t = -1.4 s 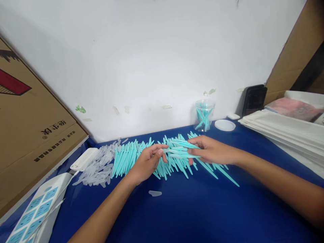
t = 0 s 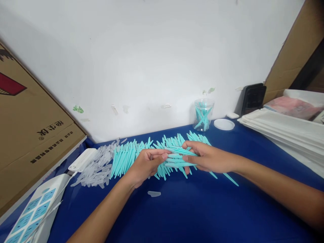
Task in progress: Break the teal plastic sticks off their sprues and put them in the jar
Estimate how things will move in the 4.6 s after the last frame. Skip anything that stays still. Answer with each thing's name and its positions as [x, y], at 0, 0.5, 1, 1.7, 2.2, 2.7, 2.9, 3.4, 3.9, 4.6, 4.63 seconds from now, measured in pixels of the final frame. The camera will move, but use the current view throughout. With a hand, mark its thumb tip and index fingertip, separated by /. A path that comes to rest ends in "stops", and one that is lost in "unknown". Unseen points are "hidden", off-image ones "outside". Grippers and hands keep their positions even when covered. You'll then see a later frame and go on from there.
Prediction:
bunch of teal plastic sticks: [180, 157] [180, 153] [181, 150] [181, 151] [181, 150] [182, 147] [182, 148] [182, 149] [180, 159] stops
small translucent plastic cap: hidden hidden hidden hidden [168, 179] [171, 184] [171, 187] [176, 180] [164, 154] [167, 151] [167, 151]
left hand: [169, 155]/[173, 154] [163, 146]/[165, 153] [157, 152]/[156, 148] [159, 161]/[164, 151] [165, 153]/[165, 156] [175, 179]/[178, 183] [176, 183]/[178, 184] [176, 181]/[170, 182] [163, 151]/[166, 154] [165, 154]/[167, 149] [165, 154]/[167, 150]
right hand: [181, 159]/[185, 158] [180, 154]/[186, 155] [181, 149]/[189, 152] [182, 151]/[189, 152] [181, 149]/[190, 150] [183, 147]/[190, 148] [183, 149]/[191, 149] [183, 149]/[191, 150] [183, 158]/[189, 160] [183, 162]/[189, 161] [183, 162]/[189, 162]

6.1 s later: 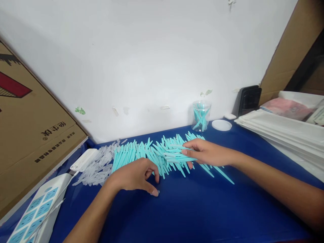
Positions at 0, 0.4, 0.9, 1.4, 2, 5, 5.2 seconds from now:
bunch of teal plastic sticks: [179, 154] [179, 154] [179, 155] [179, 160] [178, 162] hidden hidden
small translucent plastic cap: [155, 192] [159, 172] [162, 150] hidden hidden hidden hidden
left hand: [159, 198]/[157, 186] [165, 179]/[160, 180] [160, 152]/[159, 151] [165, 157]/[168, 154] [171, 158]/[172, 161] [161, 149]/[163, 157] [163, 149]/[163, 158]
right hand: [181, 156]/[193, 159] [181, 156]/[192, 160] [181, 157]/[189, 165] [180, 162]/[189, 171] [179, 165]/[188, 176] [194, 108]/[199, 97] [188, 117]/[185, 107]

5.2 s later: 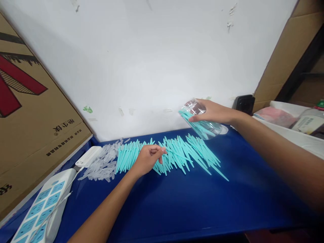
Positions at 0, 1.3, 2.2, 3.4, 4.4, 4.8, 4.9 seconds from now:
clear plastic jar: [199, 119] hidden [186, 155] [187, 161] [181, 147] [178, 145] [176, 142]
right hand: [191, 119]/[189, 111] [193, 116]/[191, 153] unknown

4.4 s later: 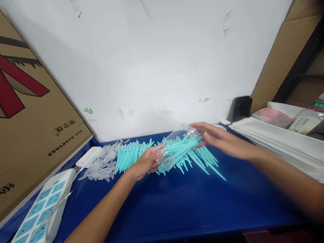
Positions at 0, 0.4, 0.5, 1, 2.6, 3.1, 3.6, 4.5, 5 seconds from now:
clear plastic jar: [178, 146] [175, 145] [173, 142] [189, 134] [183, 160] [185, 162] [182, 161] stops
left hand: [162, 150]/[170, 148] [169, 160]/[175, 151] [169, 157]/[174, 148] [164, 149]/[177, 152] [178, 169]/[177, 171] unknown
right hand: [202, 136]/[188, 128] [189, 130]/[182, 122] [189, 129]/[182, 121] [190, 128]/[183, 130] [215, 122]/[198, 150] [206, 131]/[181, 135] [208, 134]/[184, 132] [204, 138]/[185, 141] [206, 130]/[186, 135]

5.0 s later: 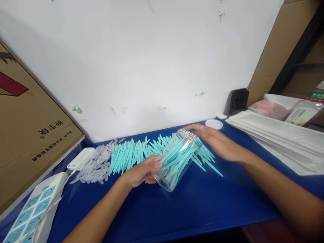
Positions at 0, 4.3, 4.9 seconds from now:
clear plastic jar: [177, 160] [173, 157] [198, 112]
left hand: [161, 165]/[162, 170] [156, 155]/[170, 168] [157, 144]/[164, 151]
right hand: [200, 127]/[180, 132] [195, 132]/[182, 128] [194, 109]/[203, 93]

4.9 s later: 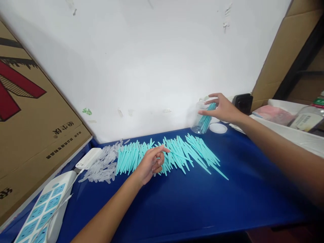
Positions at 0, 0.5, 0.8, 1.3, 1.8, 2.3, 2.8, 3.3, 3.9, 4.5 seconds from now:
bunch of teal plastic sticks: hidden hidden hidden hidden hidden [181, 152] [184, 146] [170, 148] [167, 149] [168, 150]
left hand: [164, 146]/[170, 152] [164, 146]/[168, 155] [162, 145]/[167, 152] [166, 147]/[168, 152] [159, 141]/[164, 147] [158, 142]/[161, 145] [158, 143]/[160, 146] [170, 149]/[172, 163] [175, 153]/[165, 175] [177, 154]/[182, 166]
right hand: [199, 113]/[208, 98] [196, 117]/[207, 101] [191, 129]/[190, 128] [185, 149]/[192, 152] [179, 158]/[185, 158] [179, 161]/[184, 160] [195, 152]/[197, 155] [184, 151]/[188, 160] [171, 164]/[177, 174] [171, 161]/[178, 169]

